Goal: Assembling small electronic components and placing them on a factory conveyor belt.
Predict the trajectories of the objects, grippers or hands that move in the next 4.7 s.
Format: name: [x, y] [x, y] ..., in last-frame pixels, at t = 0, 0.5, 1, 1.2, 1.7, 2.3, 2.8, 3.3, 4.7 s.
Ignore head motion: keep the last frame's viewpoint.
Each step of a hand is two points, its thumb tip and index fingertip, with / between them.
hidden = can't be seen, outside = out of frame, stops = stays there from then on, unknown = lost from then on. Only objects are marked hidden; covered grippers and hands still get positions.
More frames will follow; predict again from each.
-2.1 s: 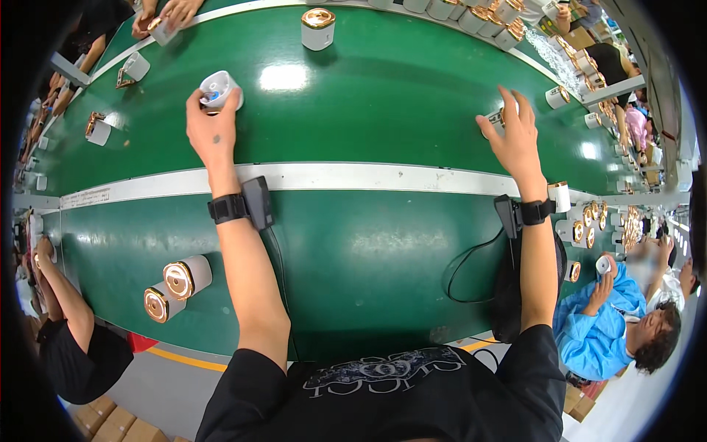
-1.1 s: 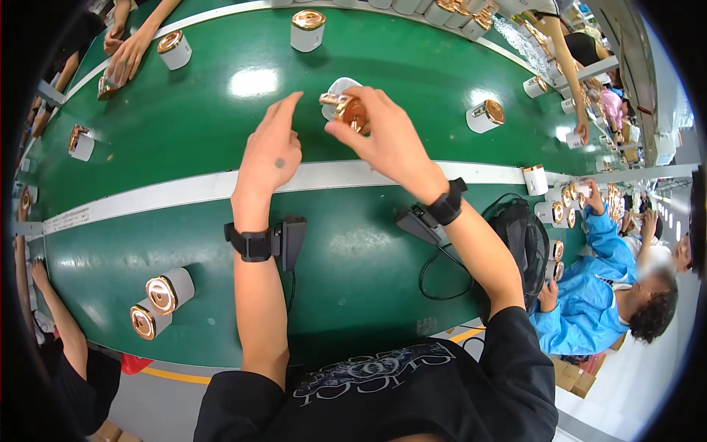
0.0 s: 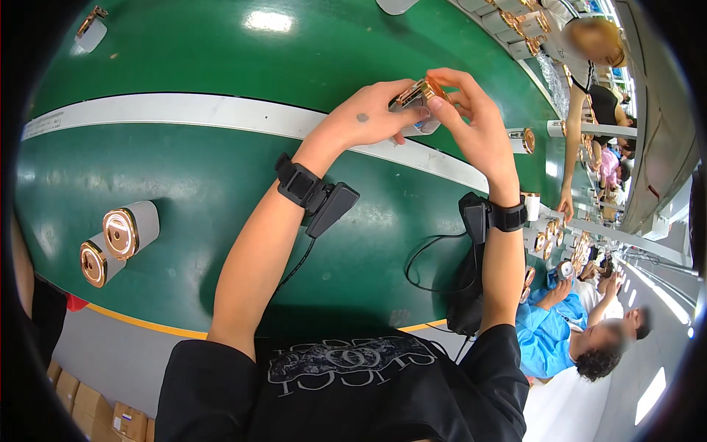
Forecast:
white device with rose-gold lid: [418, 107] [433, 111] [436, 116] [435, 119] [435, 118] [436, 118] [438, 120] [437, 121] [437, 127]
left hand: [430, 116]/[427, 101] [433, 123]/[430, 94] [433, 140]/[429, 99] [432, 141]/[425, 100] [429, 141]/[427, 97] [424, 143]/[423, 100] [429, 143]/[426, 102] [430, 145]/[425, 102] [426, 151]/[429, 107]
right hand: [431, 102]/[430, 76] [443, 111]/[447, 84] [452, 121]/[454, 89] [451, 125]/[454, 92] [448, 125]/[453, 89] [441, 127]/[450, 91] [443, 129]/[452, 91] [444, 132]/[452, 94] [442, 145]/[448, 103]

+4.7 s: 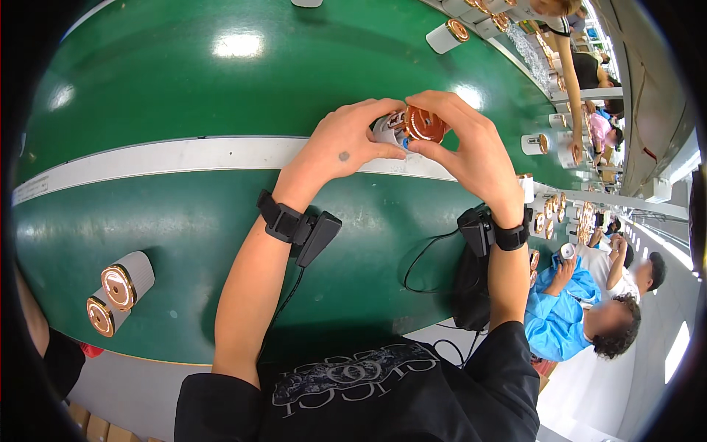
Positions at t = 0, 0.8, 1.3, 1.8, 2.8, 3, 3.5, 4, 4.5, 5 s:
left hand: [401, 155]/[398, 107] [402, 156]/[403, 108] [403, 154]/[402, 107] [403, 154]/[402, 106] [397, 153]/[406, 112] [396, 155]/[404, 112] [395, 154]/[405, 113] [397, 151]/[408, 110] [416, 149]/[416, 100] [409, 154]/[405, 112]
right hand: [416, 147]/[415, 101] [411, 150]/[409, 110] [421, 146]/[421, 103] [426, 147]/[425, 101] [422, 164]/[424, 118] [422, 171]/[424, 126] [420, 172]/[417, 130] [419, 159]/[417, 116] [429, 138]/[427, 98] [419, 142]/[417, 104]

